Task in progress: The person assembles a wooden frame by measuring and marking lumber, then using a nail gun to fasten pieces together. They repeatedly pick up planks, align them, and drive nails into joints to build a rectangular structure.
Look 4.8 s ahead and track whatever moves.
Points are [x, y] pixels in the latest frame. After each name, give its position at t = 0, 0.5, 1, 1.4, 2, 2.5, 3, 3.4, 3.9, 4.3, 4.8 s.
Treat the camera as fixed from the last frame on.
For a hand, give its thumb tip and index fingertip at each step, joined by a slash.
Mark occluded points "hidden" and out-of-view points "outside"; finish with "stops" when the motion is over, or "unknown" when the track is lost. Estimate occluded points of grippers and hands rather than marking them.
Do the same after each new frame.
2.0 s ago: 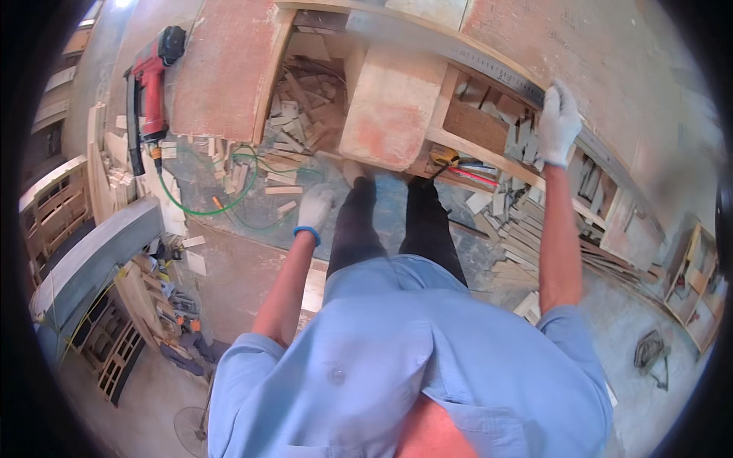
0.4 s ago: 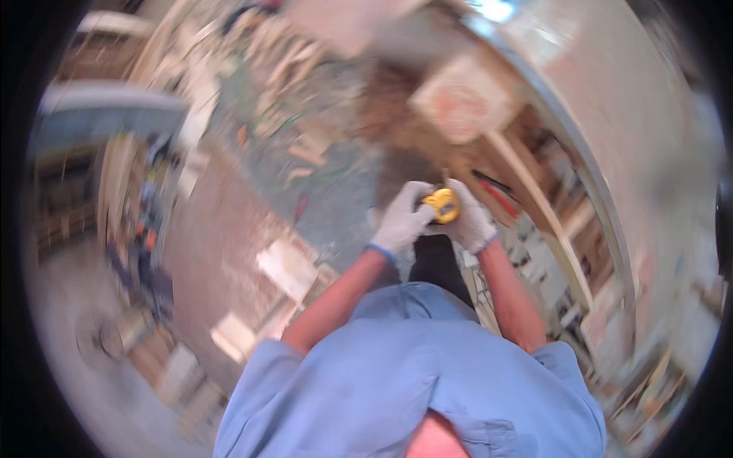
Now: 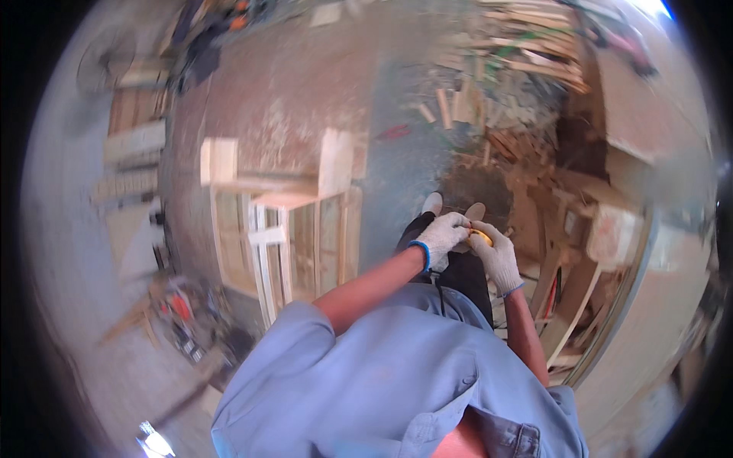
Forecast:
yellow tape measure: [480, 237] [417, 245] [425, 203] [333, 225] [228, 217] [215, 255] [214, 257] [209, 253] stops
left hand: [469, 231]/[473, 229] [428, 241]/[431, 230] [345, 308]/[342, 307] [355, 219]/[359, 211] [320, 205]/[319, 205] [310, 211]/[307, 209] [313, 209]/[312, 208] stops
right hand: [473, 237]/[474, 226] [427, 252]/[415, 233] [449, 202]/[437, 190] [350, 216]/[350, 201] [239, 217]/[236, 222] [231, 265]/[231, 265] [234, 265]/[235, 267] [233, 261]/[229, 259] stops

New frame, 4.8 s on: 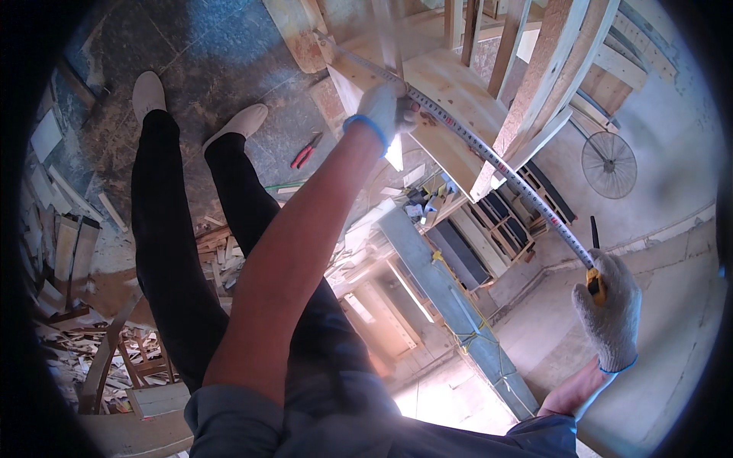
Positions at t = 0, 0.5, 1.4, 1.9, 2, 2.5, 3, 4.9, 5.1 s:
yellow tape measure: [594, 284] [582, 252] [549, 239] [460, 332] [432, 360] [261, 376] [296, 387] [290, 394] [290, 394]
curved pale wood strip: hidden hidden hidden hidden hidden [212, 431] [212, 431] [167, 424] [169, 426]
left hand: [402, 82]/[407, 88] [325, 78]/[330, 85] [243, 100]/[262, 109] [535, 215]/[505, 191] [510, 252]/[495, 241] [241, 363]/[239, 355] [295, 373]/[283, 370] [183, 418]/[185, 408] [184, 420]/[187, 410]
right hand: [578, 287]/[594, 256] [568, 260]/[573, 231] [533, 242]/[533, 218] [417, 327]/[417, 302] [388, 357]/[385, 332] [264, 382]/[254, 358] [289, 402]/[277, 396] [159, 428]/[146, 419] [159, 427]/[148, 419]

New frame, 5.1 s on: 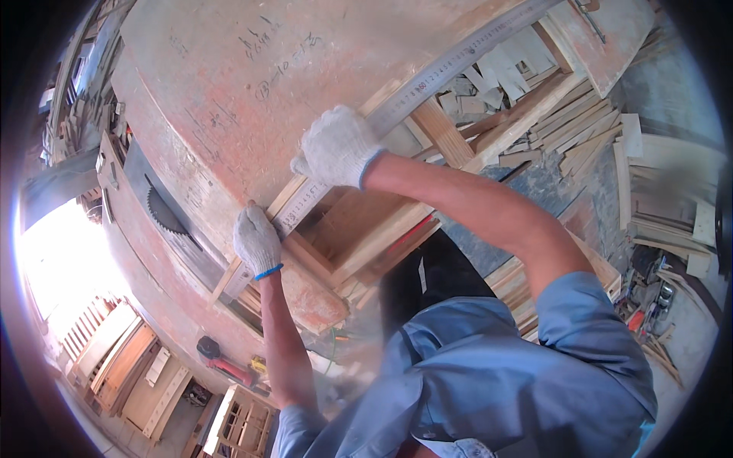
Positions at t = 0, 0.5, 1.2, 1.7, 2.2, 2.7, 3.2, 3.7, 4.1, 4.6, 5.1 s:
curved pale wood strip: [294, 185] [292, 188] [289, 188] [285, 160] [288, 166] [287, 163] [277, 191] [246, 155] [226, 108] [285, 172] [258, 156]
sliding wooden saw table with steel ruler: [349, 169] [349, 169] [340, 191] [327, 192] [327, 192] [327, 192] [321, 199] [287, 167] [262, 129] [309, 206] [327, 327]
left hand: [250, 204]/[261, 218] [247, 208]/[259, 222] [257, 202]/[258, 208] [328, 318]/[331, 304] [325, 272]/[323, 253] [356, 276]/[360, 263] [263, 224]/[256, 227] [226, 180]/[227, 185] [200, 145]/[205, 149] [257, 209]/[253, 211] [286, 274]/[271, 269]
right hand: [301, 163]/[322, 153] [297, 168]/[317, 156] [311, 156]/[326, 146] [314, 131]/[331, 115] [315, 136]/[327, 122] [316, 132]/[332, 120] [322, 131]/[332, 124] [291, 92]/[298, 86] [251, 59]/[269, 51] [313, 120]/[335, 111] [291, 106]/[315, 93]

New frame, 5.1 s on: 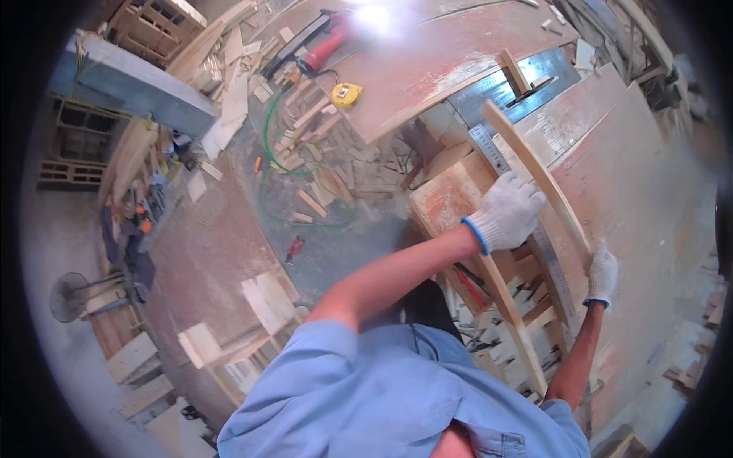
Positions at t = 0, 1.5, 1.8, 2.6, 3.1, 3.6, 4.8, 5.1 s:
curved pale wood strip: [550, 187] [496, 236] [449, 289] [323, 369] hidden hidden hidden hidden
sliding wooden saw table with steel ruler: [533, 263] [493, 317] [493, 317] [493, 317] [493, 317] hidden hidden hidden
curved light wood slat: hidden hidden hidden hidden hidden [287, 106] [333, 98] [338, 98]
left hand: [527, 215]/[531, 203] [337, 309]/[342, 311] [371, 310]/[372, 311] [325, 375]/[321, 374] [326, 322]/[330, 324] [273, 217]/[280, 216] [318, 135]/[315, 136] [330, 142]/[330, 141]
right hand: [590, 240]/[586, 249] [488, 252]/[491, 258] [454, 318]/[460, 317] [362, 272]/[367, 272] [300, 91]/[305, 96] [298, 26]/[311, 16] [293, 22]/[296, 10] [294, 21]/[297, 9]

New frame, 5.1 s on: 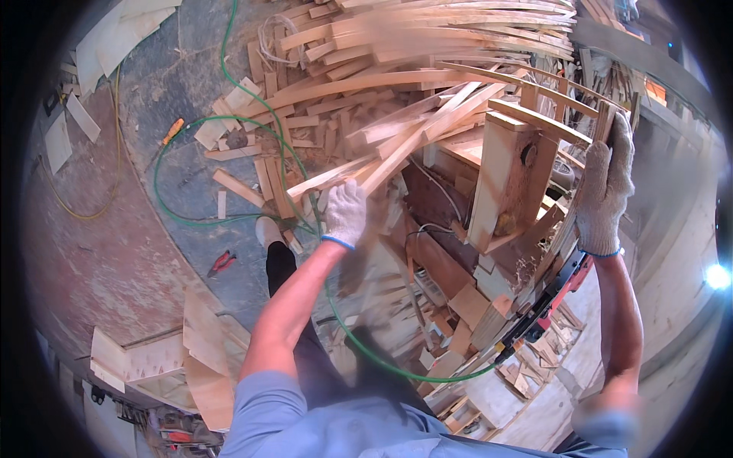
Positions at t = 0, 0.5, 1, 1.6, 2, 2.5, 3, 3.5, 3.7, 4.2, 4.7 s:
curved knotty wood strip: [421, 135] [417, 138] [425, 137] [426, 138] [394, 160] [319, 183] [260, 253] outside outside outside outside
curved light wood slat: [403, 118] [384, 130] [370, 123] [370, 123] [370, 123] [370, 123] [370, 123] [370, 123] hidden hidden hidden
left hand: [359, 194]/[356, 188] [340, 169]/[334, 154] [374, 156]/[368, 151] [387, 163]/[382, 161] [305, 238]/[308, 235] [178, 288]/[182, 275] [122, 353]/[121, 332] unknown
right hand: [601, 142]/[617, 112] [604, 142]/[617, 113] [606, 143]/[615, 115] [610, 150]/[616, 122] [611, 149]/[619, 122] [605, 135]/[615, 109] [576, 105]/[599, 86] [302, 399]/[290, 404] outside/[252, 441] outside [363, 429]/[379, 414]

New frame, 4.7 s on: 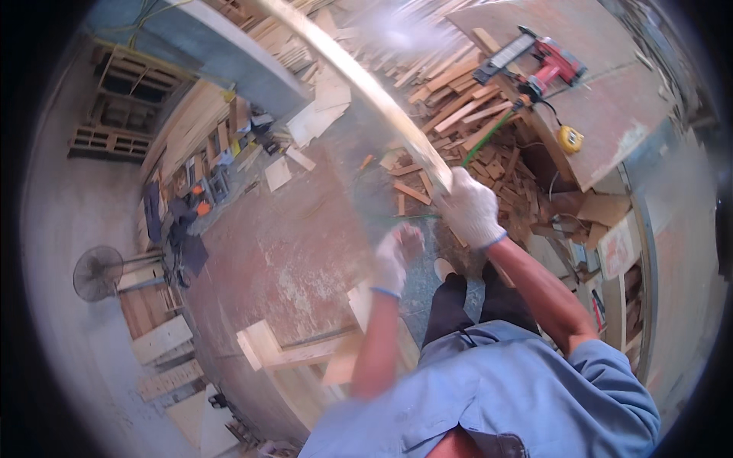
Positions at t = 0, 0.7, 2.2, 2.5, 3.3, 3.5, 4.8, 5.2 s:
curved knotty wood strip: [372, 92] [546, 177] [639, 222] [645, 213] [646, 198] [648, 199] [679, 225] [646, 245]
left hand: [398, 231]/[409, 227] [576, 223]/[579, 214] [647, 256]/[643, 260] [651, 212]/[641, 222] [649, 190]/[645, 201] [648, 189]/[644, 199] [698, 277]/[692, 269] [648, 247]/[644, 238]
right hand: [437, 189]/[453, 183] [590, 322]/[602, 310] [652, 317]/[652, 319] [659, 302]/[662, 300] [661, 287]/[666, 284] [664, 284]/[668, 281] unknown

